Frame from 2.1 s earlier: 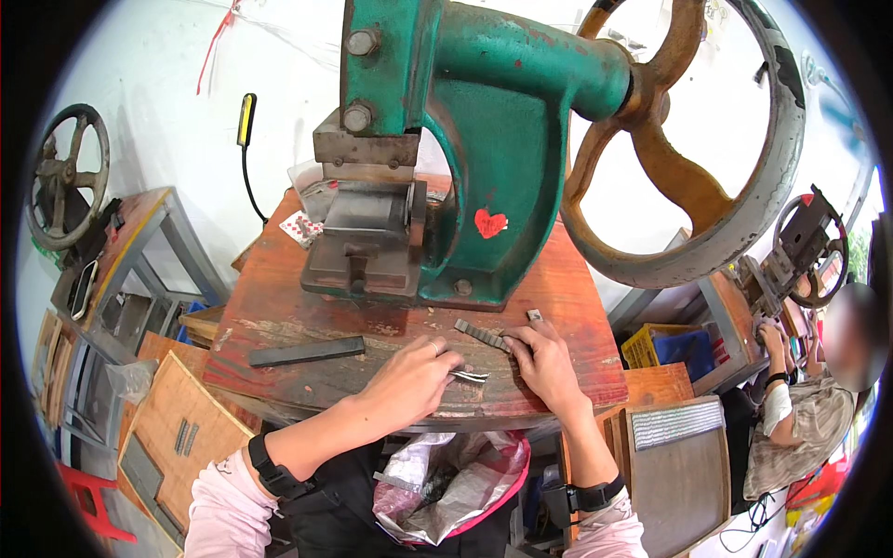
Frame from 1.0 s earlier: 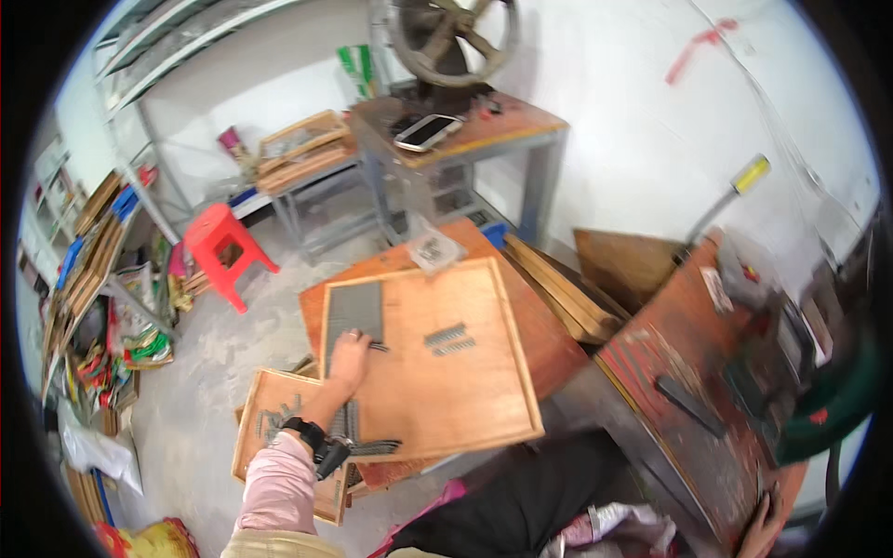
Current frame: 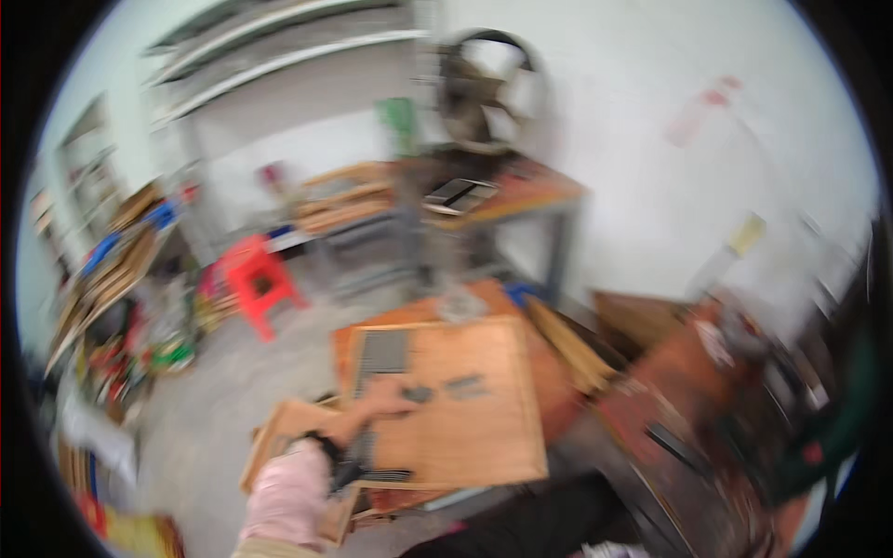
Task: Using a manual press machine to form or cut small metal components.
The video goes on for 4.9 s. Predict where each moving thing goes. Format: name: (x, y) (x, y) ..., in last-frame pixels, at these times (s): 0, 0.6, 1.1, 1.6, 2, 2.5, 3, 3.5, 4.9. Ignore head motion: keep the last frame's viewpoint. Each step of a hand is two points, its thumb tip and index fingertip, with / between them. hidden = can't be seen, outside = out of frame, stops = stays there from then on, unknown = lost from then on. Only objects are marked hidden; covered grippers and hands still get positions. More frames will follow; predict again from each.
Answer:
long flat black bar: (677, 446) (677, 446) (677, 446) (677, 446) (677, 446) (677, 446) (769, 387) (767, 382) (761, 378)
stack of grey metal strips: (414, 395) (726, 532) (717, 526) (714, 523) (772, 397) (779, 382) (787, 379) stops
left hand: (418, 412)/(409, 401) (703, 539)/(730, 512) (698, 538)/(727, 513) (691, 525)/(728, 497) (761, 404)/(767, 325) (714, 394)/(722, 357) (754, 386)/(754, 362) (763, 387)/(759, 351) (770, 387)/(754, 369)
right hand: (768, 536)/(775, 529) (710, 548)/(753, 514) (753, 542)/(747, 517) (698, 545)/(735, 513) (768, 424)/(814, 396) (787, 396)/(812, 386) (784, 423)/(814, 399) unknown

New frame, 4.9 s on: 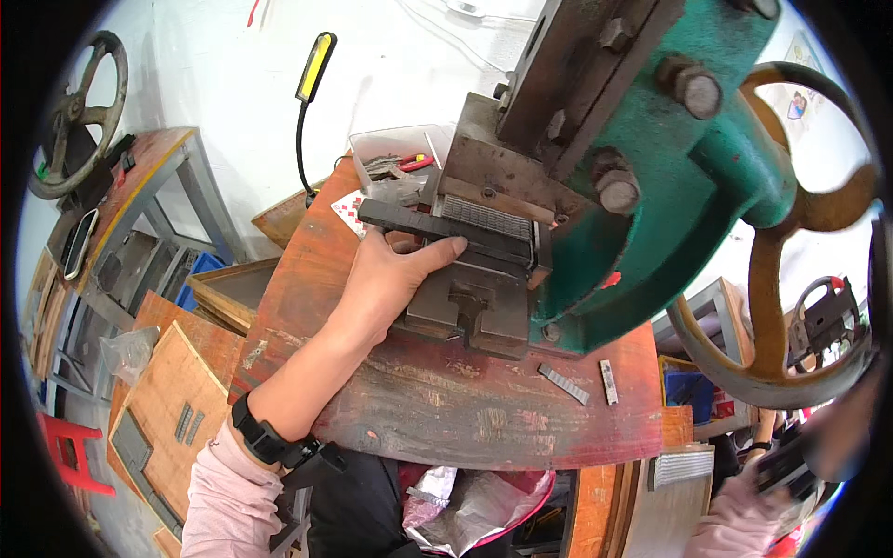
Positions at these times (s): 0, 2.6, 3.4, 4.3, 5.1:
long flat black bar: (444, 230) hidden hidden (374, 345) (374, 345)
stack of grey metal strips: (486, 219) (506, 245) (426, 317) (474, 512) hidden
left hand: (459, 242)/(428, 223) (492, 276)/(491, 225) (453, 317)/(448, 283) (477, 488)/(482, 492) (156, 466)/(147, 449)

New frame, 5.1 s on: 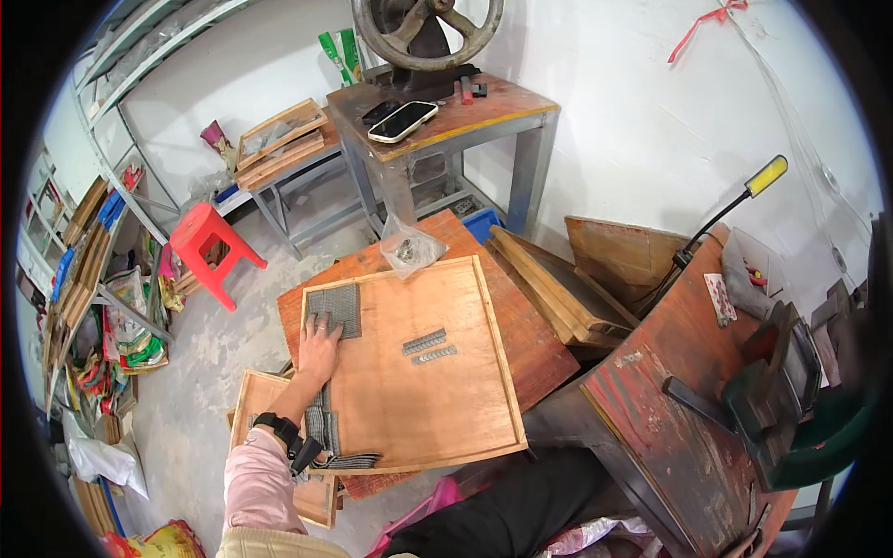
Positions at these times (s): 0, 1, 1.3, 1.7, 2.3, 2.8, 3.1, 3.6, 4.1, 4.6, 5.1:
long flat black bar: (698, 405) (698, 405) (698, 405) (698, 405) (698, 405) (698, 405) (711, 417) (781, 361) (778, 359) (779, 353) (779, 351)
stack of grey metal strips: (339, 325) (357, 339) (631, 454) (700, 494) (792, 385) (791, 360) (792, 359) (802, 360) stops
left hand: (336, 344)/(339, 324) (359, 353)/(354, 335) (601, 475)/(634, 426) (668, 499)/(707, 460) (779, 393)/(795, 306) (737, 361)/(744, 306) (692, 416)/(709, 398) (776, 360)/(778, 312) (773, 366)/(766, 299) (790, 369)/(776, 341) (788, 368)/(771, 335)
right hand: (758, 528)/(760, 531) (745, 537)/(747, 536) (716, 529)/(744, 518) (687, 511)/(720, 477) (782, 416)/(833, 391) (799, 379)/(823, 373) (803, 379)/(827, 369) (794, 453)/(824, 425) unknown

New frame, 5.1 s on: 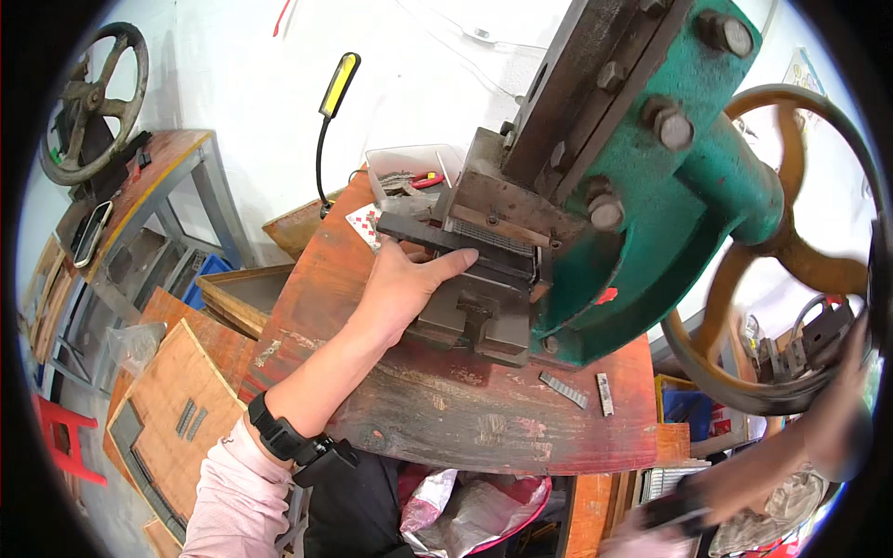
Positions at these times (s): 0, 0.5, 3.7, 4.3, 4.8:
large spoked press handwheel: (770, 244) (773, 237) (792, 260) (792, 260) hidden
long flat black bar: (453, 243) (458, 241) (385, 378) stops
stack of grey metal strips: (491, 237) (491, 237) (472, 501) (460, 540) hidden
single ribbed metal strip: hidden hidden (494, 410) (487, 398) (327, 500)
left hand: (471, 254)/(442, 231) (454, 242)/(380, 180) (461, 478)/(496, 474) (457, 521)/(469, 528) (175, 464)/(165, 454)

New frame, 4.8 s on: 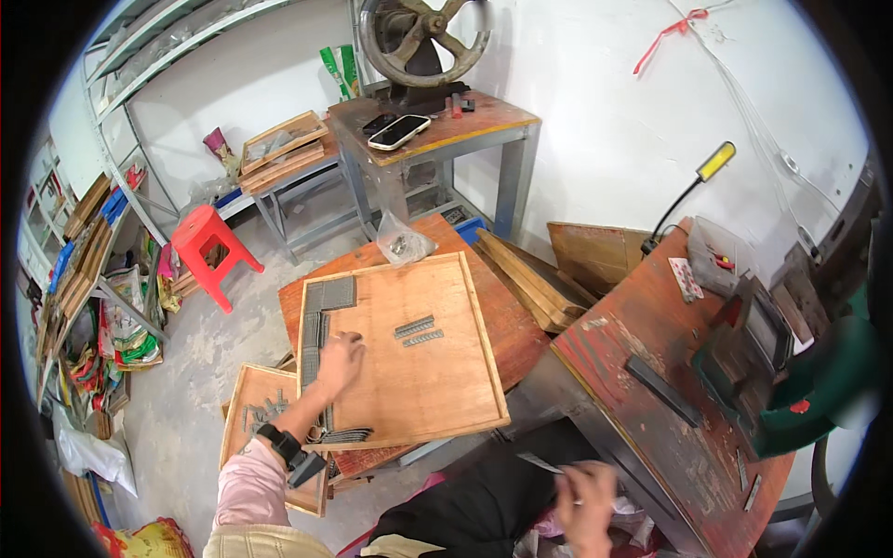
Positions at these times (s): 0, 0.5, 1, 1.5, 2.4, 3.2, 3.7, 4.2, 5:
stack of grey metal strips: (331, 299) (336, 301) (341, 301) (400, 350) (411, 359) (413, 360) (413, 360) (410, 361) (633, 440)
single ribbed metal strip: (539, 462) (463, 405) stops
left hand: (365, 350)/(360, 337) (338, 315)/(339, 298) (337, 314)/(339, 292) (393, 364)/(391, 342) (407, 369)/(408, 357) (406, 370)/(406, 359) (409, 375)/(405, 357) (405, 374)/(401, 359) (613, 461)/(642, 415)
right hand: (567, 482)/(571, 473) (476, 436)/(478, 419) (478, 435)/(478, 422) (481, 429)/(481, 420) (503, 435)/(509, 424) (497, 439)/(497, 430) (490, 438)/(489, 429) (487, 443)/(484, 435) (666, 520)/(702, 498)

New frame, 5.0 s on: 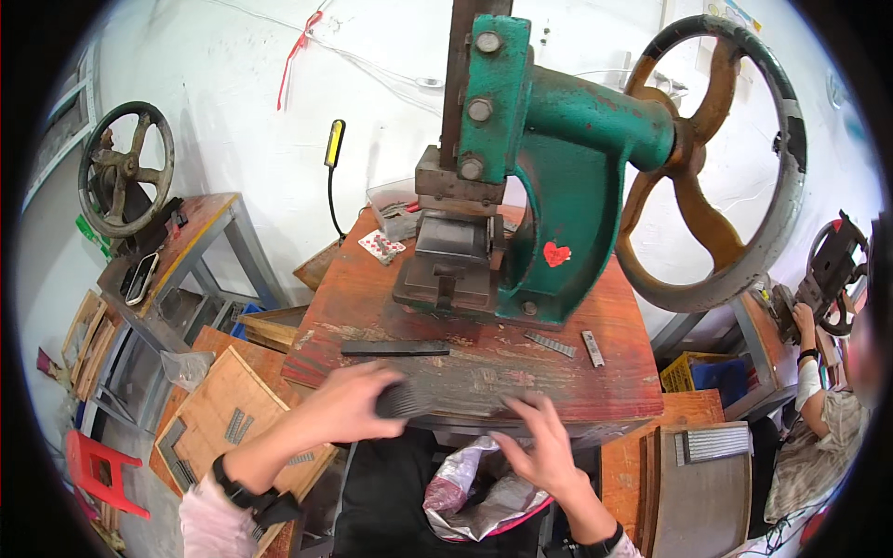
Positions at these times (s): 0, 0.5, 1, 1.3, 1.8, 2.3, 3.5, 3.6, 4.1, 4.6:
long flat black bar: (395, 347) (395, 347) (395, 347) (395, 347) (404, 341) (450, 243) (435, 242) stops
stack of grey metal strips: (400, 400) (469, 382) (443, 255) (461, 229) stops
left hand: (393, 426)/(392, 377) (448, 405)/(450, 357) (430, 273)/(390, 205) (442, 235)/(416, 170) (385, 344)/(390, 323) (437, 247)/(418, 218) (442, 243)/(441, 244) (442, 241)/(441, 242) (441, 243)/(438, 244) (435, 244)/(377, 213)
right hand: (500, 436)/(511, 399) (478, 400)/(483, 355) (457, 281)/(505, 220) (485, 239)/(516, 193) (484, 242)/(508, 200) (546, 300)/(558, 265) (713, 271)/(724, 273) (729, 260)/(736, 264) (767, 203)/(771, 219) (780, 132)/(788, 150)

